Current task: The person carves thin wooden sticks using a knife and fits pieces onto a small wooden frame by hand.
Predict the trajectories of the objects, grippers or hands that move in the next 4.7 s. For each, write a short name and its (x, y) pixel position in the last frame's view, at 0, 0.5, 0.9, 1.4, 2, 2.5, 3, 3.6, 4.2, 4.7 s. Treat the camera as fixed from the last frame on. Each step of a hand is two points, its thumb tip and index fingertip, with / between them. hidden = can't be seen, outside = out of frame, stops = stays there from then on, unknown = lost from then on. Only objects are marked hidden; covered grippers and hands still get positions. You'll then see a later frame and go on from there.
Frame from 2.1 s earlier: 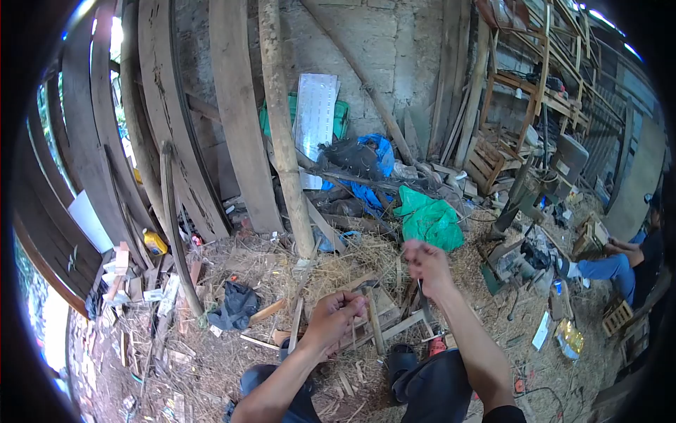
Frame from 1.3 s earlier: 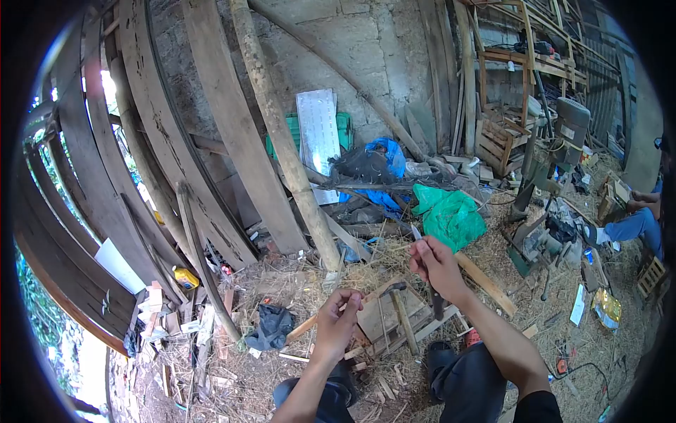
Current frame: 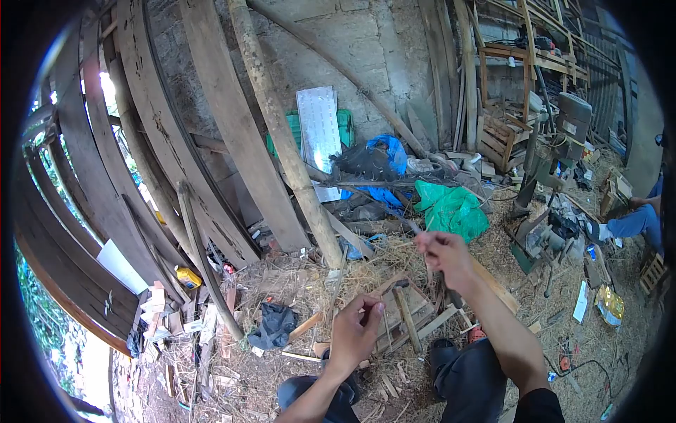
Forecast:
carving knife with dark handle: (435, 264) (432, 271) (433, 274) (440, 272) (414, 289) (414, 288) (413, 286) (420, 284) (411, 298) (416, 292)
right hand: (419, 244)/(415, 248) (415, 250)/(409, 250) (415, 247)/(409, 250) (422, 243)/(419, 250) (392, 271)/(393, 280) (390, 277)/(390, 284) (389, 278)/(389, 283) (403, 260)/(403, 270) (394, 277)/(394, 286) (397, 267)/(394, 274)

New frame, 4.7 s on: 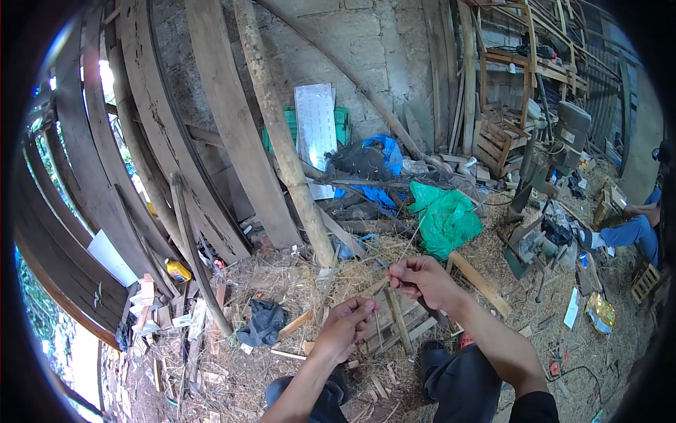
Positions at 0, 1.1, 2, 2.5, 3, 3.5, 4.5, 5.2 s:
carving knife with dark handle: (412, 293) (415, 287) (430, 277) (413, 291) (406, 298) (422, 288) (429, 279) (413, 289)
left hand: (369, 302)/(375, 306) (367, 306)/(373, 311) (367, 306)/(363, 307) (372, 302)/(367, 301) (367, 303)/(365, 305) (370, 305)/(369, 305) (361, 306)/(359, 307) (366, 302)/(370, 308)
right hand: (394, 268)/(390, 275) (395, 263)/(395, 272) (415, 243)/(413, 254) (391, 266)/(387, 275) (388, 277)/(384, 285) (394, 259)/(393, 267) (414, 244)/(411, 252) (393, 267)/(391, 275)

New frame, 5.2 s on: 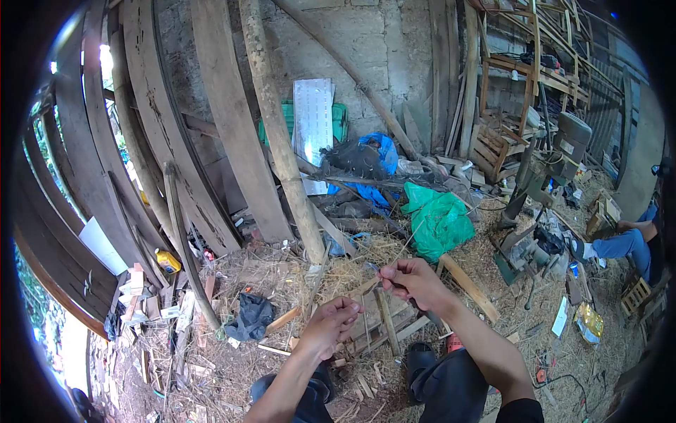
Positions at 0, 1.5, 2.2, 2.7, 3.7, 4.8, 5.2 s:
carving knife with dark handle: (405, 293) (413, 261) (407, 275) (383, 294) (435, 272) (406, 288) (376, 294)
thin wooden stick: (389, 270) (358, 251) (382, 273) (385, 277) (385, 272) (344, 265) (301, 265)
left hand: (357, 304)/(359, 310) (332, 295)/(338, 299) (354, 308)/(354, 309) (355, 303)/(356, 299) (344, 305)/(346, 302) (333, 293)/(335, 291) (326, 284)/(326, 282)
right hand: (385, 269)/(383, 278) (403, 258)/(399, 254) (403, 251)/(393, 251) (370, 283)/(368, 287) (431, 232)/(426, 235) (391, 268)/(389, 271) (361, 302)/(362, 298)

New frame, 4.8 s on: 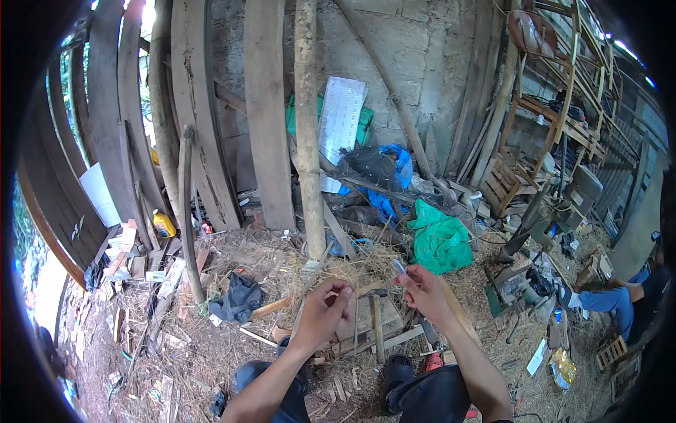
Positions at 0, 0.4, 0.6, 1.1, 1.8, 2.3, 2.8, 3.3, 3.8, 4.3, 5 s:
carving knife with dark handle: (414, 298) (387, 298) (382, 301) (390, 295) (390, 291) (397, 296) (413, 302) (420, 302) (398, 305) (430, 298) (421, 301)
thin wooden stick: (364, 264) (320, 256) (312, 254) (365, 304) (359, 313) (389, 283) (398, 279) (402, 283) stops
left hand: (349, 290)/(350, 288) (341, 280)/(340, 278) (340, 278)/(340, 276) (377, 316)/(372, 315) (357, 294)/(357, 290) (370, 301)/(371, 298) (370, 305)/(368, 303) (373, 311)/(373, 311) (373, 306)/(376, 309) (365, 307)/(366, 305) (367, 309)/(366, 308)
right hand: (404, 276)/(401, 279) (372, 304)/(371, 300) (370, 308)/(369, 304) (384, 303)/(386, 296) (386, 288)/(375, 282) (391, 283)/(383, 285) (399, 277)/(390, 283) (411, 269)/(401, 274) (388, 290)/(382, 297) (429, 260)/(419, 260) (406, 274)/(398, 280)

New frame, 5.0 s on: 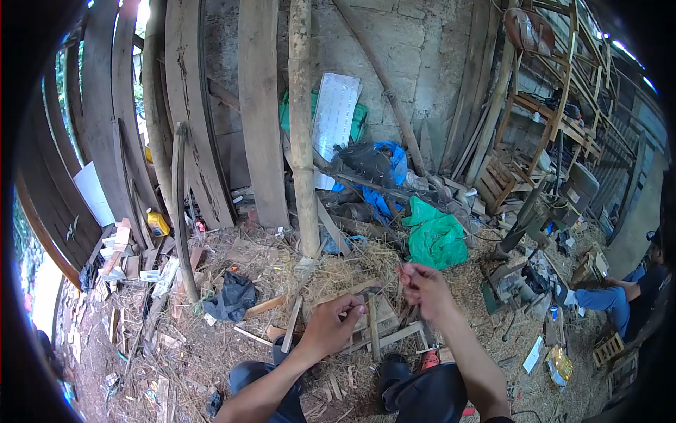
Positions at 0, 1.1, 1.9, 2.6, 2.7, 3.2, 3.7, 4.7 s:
carving knife with dark handle: (416, 299) (403, 305) (421, 298) (399, 309) (390, 308) (415, 300) (424, 296) (403, 308)
right hand: (402, 273)/(393, 278) (397, 272)/(385, 277) (415, 261)/(403, 263) (391, 280)/(380, 285) (376, 293)/(369, 299) (410, 263)/(400, 266) (427, 256)/(418, 256) (392, 276)/(381, 281)

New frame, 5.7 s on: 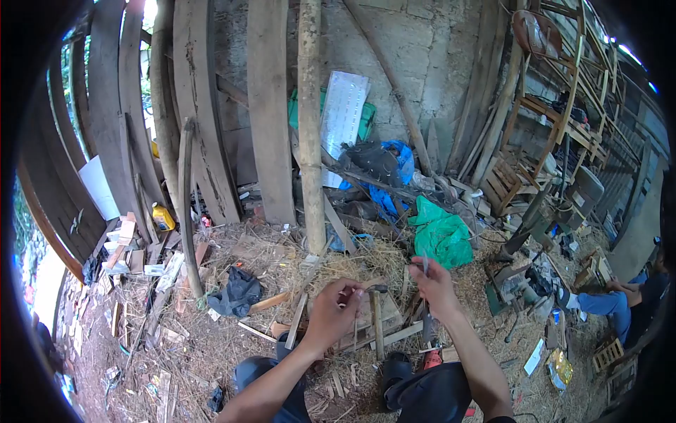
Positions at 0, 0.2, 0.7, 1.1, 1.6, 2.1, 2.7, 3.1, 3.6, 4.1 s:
carving knife with dark handle: (426, 294) (404, 288) (396, 293) (415, 280) (432, 273) (392, 300) (422, 299) (401, 304) (437, 292) (414, 303)
thin wooden stick: (382, 271) (351, 281) (330, 268) (319, 275) (379, 288) (394, 283) (400, 282) (401, 280) (403, 282) (403, 276)
left hand: (361, 294)/(359, 291) (353, 283)/(352, 279) (320, 263)/(321, 259) (306, 264)/(308, 258) (354, 297)/(356, 291) (366, 300)/(367, 292) (369, 311)/(371, 305) (372, 310)/(373, 308) (369, 320)/(371, 315) (371, 313)/(375, 310)
right hand: (416, 267)/(414, 263) (384, 290)/(383, 285) (380, 298)/(381, 298) (406, 283)/(408, 276) (429, 263)/(431, 248) (383, 291)/(373, 286) (411, 270)/(403, 274) (391, 291)/(383, 296) (425, 263)/(418, 262) (402, 276)/(394, 283)

